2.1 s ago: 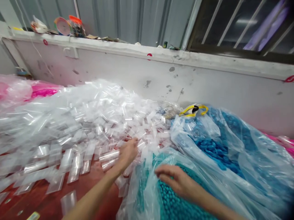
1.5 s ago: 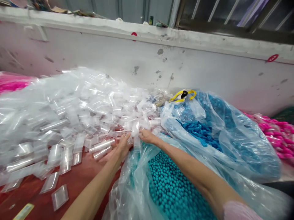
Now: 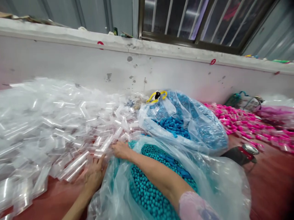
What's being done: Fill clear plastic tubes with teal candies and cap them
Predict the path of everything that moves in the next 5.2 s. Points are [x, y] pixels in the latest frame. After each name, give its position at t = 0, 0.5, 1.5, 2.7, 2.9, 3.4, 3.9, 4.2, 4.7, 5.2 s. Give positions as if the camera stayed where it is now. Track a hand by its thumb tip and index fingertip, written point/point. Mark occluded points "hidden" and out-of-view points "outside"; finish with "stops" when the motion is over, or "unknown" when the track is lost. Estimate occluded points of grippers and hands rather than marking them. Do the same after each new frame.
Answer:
clear plastic candy tube: hidden hidden [149, 189] [156, 190] [154, 188] [157, 205] [156, 196] [156, 192] [157, 199] [148, 205]
left hand: [106, 162]/[105, 154] [101, 149]/[95, 143] [151, 180]/[150, 182] [160, 189]/[158, 181] [158, 187]/[156, 180] [153, 211]/[155, 203] [160, 201]/[154, 211] [164, 196]/[161, 201] [167, 197]/[164, 196] [152, 195]/[148, 199]
right hand: [113, 152]/[111, 150] [120, 128]/[119, 130] [150, 194]/[150, 203] [172, 161]/[169, 160] [170, 167]/[166, 164] [160, 200]/[158, 205] [158, 171]/[155, 173] [159, 171]/[157, 176] [160, 180]/[154, 175] [156, 180]/[153, 178]

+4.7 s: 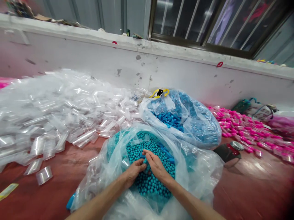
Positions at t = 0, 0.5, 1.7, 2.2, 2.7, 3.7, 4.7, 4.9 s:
clear plastic candy tube: [142, 166] [135, 169] [140, 167] [139, 165] [141, 168] [62, 182] [41, 190] [41, 190]
blue tube cap: hidden hidden [143, 161] [141, 159] [140, 158] [64, 178] [43, 182] [43, 182]
left hand: [149, 164]/[148, 166] [138, 162]/[135, 166] [143, 164]/[139, 154] [142, 162]/[141, 156] [144, 162]/[141, 152] [76, 169]/[74, 161] [147, 173]/[148, 166] [148, 173]/[149, 165]
right hand: [146, 153]/[143, 150] [145, 157]/[143, 156] [147, 163]/[143, 171] [148, 162]/[144, 158] [137, 185]/[140, 153] [126, 164]/[126, 148] [155, 150]/[151, 150] [155, 148]/[152, 148]

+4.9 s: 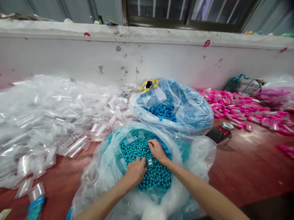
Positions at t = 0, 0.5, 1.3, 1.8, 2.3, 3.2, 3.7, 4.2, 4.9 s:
clear plastic candy tube: [149, 163] [145, 161] [139, 158] [138, 158] [136, 159] [135, 162] [138, 161] [139, 164] [137, 165]
blue tube cap: hidden hidden hidden hidden [149, 147] [148, 156] [139, 154] [140, 157] [137, 157]
left hand: [145, 169]/[146, 161] [133, 161]/[135, 161] [145, 155]/[144, 155] [141, 156]/[142, 155] [139, 158]/[139, 158] [138, 159]/[137, 161] [139, 159]/[138, 153] [141, 159]/[139, 153] [137, 159]/[135, 155]
right hand: [150, 143]/[147, 144] [148, 138]/[145, 140] [151, 149]/[147, 150] [152, 150]/[151, 151] [148, 149]/[144, 145] [148, 163]/[146, 163] [142, 154]/[143, 161] [142, 158]/[141, 167] [138, 161]/[135, 153]

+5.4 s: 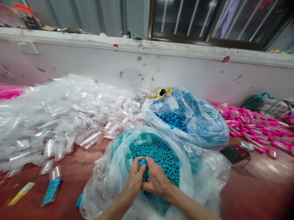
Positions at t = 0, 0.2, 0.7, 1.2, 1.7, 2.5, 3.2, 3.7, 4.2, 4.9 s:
clear plastic candy tube: [145, 171] [146, 173] [89, 175] [66, 176] stops
clear plastic candy tube: hidden hidden hidden [139, 153] [141, 149] [152, 159] [147, 174] [147, 168] [148, 164] [145, 172]
blue tube cap: [143, 162] [144, 164] [94, 169] [69, 169] stops
left hand: [147, 164]/[146, 159] [147, 167]/[147, 162] [95, 168]/[95, 162] [136, 146]/[139, 143] [140, 146]/[140, 149] [150, 146]/[147, 142] [142, 181]/[145, 176] [147, 173]/[147, 170] [152, 169]/[152, 166] [152, 172]/[149, 170]
right hand: [142, 182]/[142, 162] [142, 184]/[142, 163] [129, 162]/[128, 158] [141, 158]/[137, 161] [144, 153]/[143, 152] [151, 155]/[152, 160] [151, 191]/[149, 180] [155, 148]/[154, 145] [150, 148]/[150, 155] [164, 153]/[160, 152]

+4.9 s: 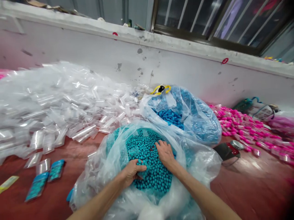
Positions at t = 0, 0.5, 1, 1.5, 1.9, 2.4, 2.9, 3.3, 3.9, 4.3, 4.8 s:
clear plastic candy tube: [141, 167] [142, 167] [142, 168] [141, 169] [142, 166] [142, 167] [142, 164] [144, 170] [91, 162] [65, 176] [65, 176]
clear plastic candy tube: [134, 154] [134, 154] [134, 154] [134, 154] hidden hidden hidden hidden hidden [136, 148] [142, 152]
blue tube cap: hidden [160, 151] [149, 155] [151, 157] [144, 159] [144, 160] [143, 156] [142, 162] [95, 158] [73, 169] [73, 169]
left hand: [149, 167]/[144, 165] [146, 165]/[143, 163] [146, 162]/[142, 165] [144, 162]/[144, 162] [145, 162]/[144, 156] [146, 161]/[144, 158] [145, 161]/[143, 150] [148, 163]/[147, 161] [97, 156]/[98, 147] [137, 151]/[137, 151] [146, 155]/[145, 154]
right hand: [160, 149]/[156, 148] [162, 146]/[159, 147] [153, 157]/[150, 158] [153, 160]/[150, 158] [148, 160]/[146, 166] [150, 166]/[146, 165] [141, 177]/[141, 153] [139, 182]/[142, 157] [148, 161]/[145, 159] [154, 139]/[152, 138] [144, 137]/[142, 143]

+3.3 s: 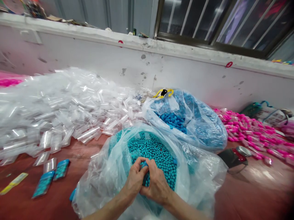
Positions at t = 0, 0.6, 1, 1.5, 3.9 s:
clear plastic candy tube: [145, 173] [94, 162] [70, 175] stops
clear plastic candy tube: hidden hidden [138, 151] [144, 155] [141, 164]
blue tube cap: [144, 164] [98, 158] [77, 168] stops
left hand: [149, 165]/[148, 163] [100, 155]/[102, 147] [139, 153]/[139, 153] [147, 158]/[147, 157] [145, 164]/[144, 161]
right hand: [140, 184]/[144, 159] [150, 163]/[147, 162] [157, 142]/[154, 141] [146, 139]/[144, 145] unknown

